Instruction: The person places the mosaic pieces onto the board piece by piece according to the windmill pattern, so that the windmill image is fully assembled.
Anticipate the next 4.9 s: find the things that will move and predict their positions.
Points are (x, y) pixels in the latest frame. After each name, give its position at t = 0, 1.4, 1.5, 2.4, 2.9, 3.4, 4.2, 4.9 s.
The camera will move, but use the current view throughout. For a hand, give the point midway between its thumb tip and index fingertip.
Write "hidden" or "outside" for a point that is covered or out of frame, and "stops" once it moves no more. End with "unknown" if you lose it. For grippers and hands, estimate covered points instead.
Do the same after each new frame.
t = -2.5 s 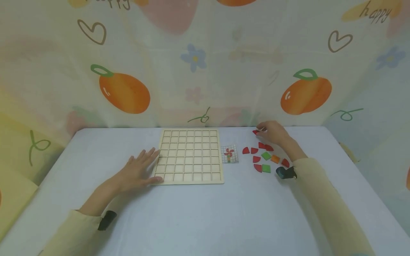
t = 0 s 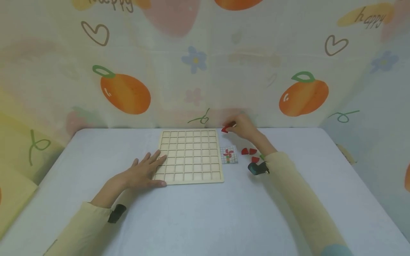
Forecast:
red quarter-circle mosaic piece: (225, 130) (194, 137) (194, 138) (189, 140) stops
right hand: (221, 128) (190, 134) (190, 135) (185, 137) (187, 133) (201, 131) (228, 135) (248, 139)

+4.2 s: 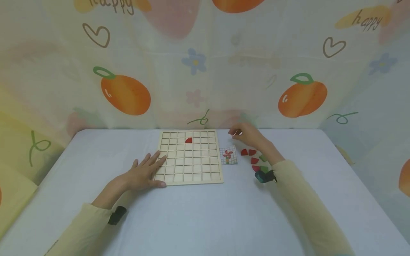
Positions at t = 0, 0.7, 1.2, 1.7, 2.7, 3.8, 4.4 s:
red quarter-circle mosaic piece: (254, 161) (254, 161) (254, 161) (254, 161) (252, 158) (227, 144) (211, 142)
right hand: (227, 136) (248, 140) (248, 149) (248, 158) (247, 157) (223, 145) (206, 141)

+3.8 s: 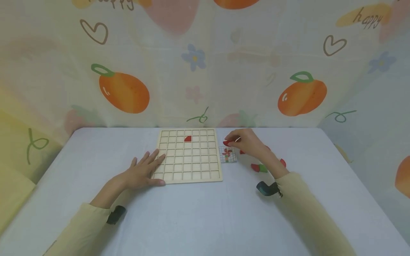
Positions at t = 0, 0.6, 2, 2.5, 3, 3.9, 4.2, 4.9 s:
red quarter-circle mosaic piece: (226, 143) (210, 141) (188, 145) stops
right hand: (222, 143) (205, 140) (184, 142) (186, 142) (187, 141) (213, 136) (222, 137) (238, 147)

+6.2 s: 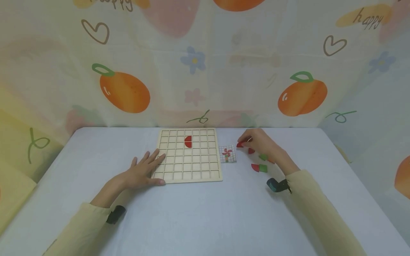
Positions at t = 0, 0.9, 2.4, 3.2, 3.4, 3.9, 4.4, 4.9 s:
red quarter-circle mosaic piece: (240, 145) (221, 143) (196, 145) stops
right hand: (235, 144) (217, 141) (192, 142) (193, 142) (195, 140) (212, 138) (231, 138) (250, 143)

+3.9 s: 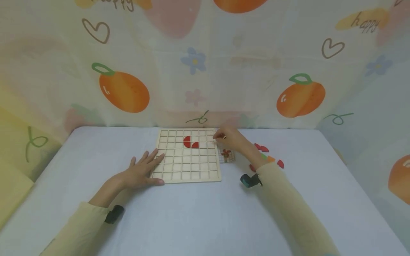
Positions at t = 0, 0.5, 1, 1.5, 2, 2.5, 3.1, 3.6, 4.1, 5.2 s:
red quarter-circle mosaic piece: (265, 149) (265, 149) (265, 149) (265, 149) (265, 148) (267, 148) (260, 141) (244, 140) (227, 140) (203, 145)
right hand: (211, 139) (230, 139) (248, 143) (258, 148) (259, 148) (261, 148) (254, 141) (238, 139) (221, 139) (197, 142)

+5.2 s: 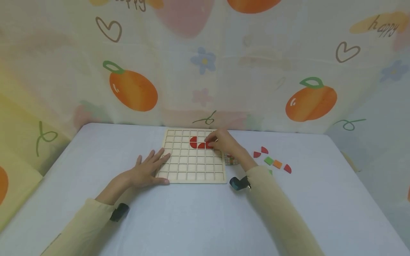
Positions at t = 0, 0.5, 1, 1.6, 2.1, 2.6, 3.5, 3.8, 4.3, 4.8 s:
right hand: (203, 142) (203, 143) (203, 143) (206, 143) (222, 140) (237, 144) (257, 149) (257, 149) (257, 149) (255, 146)

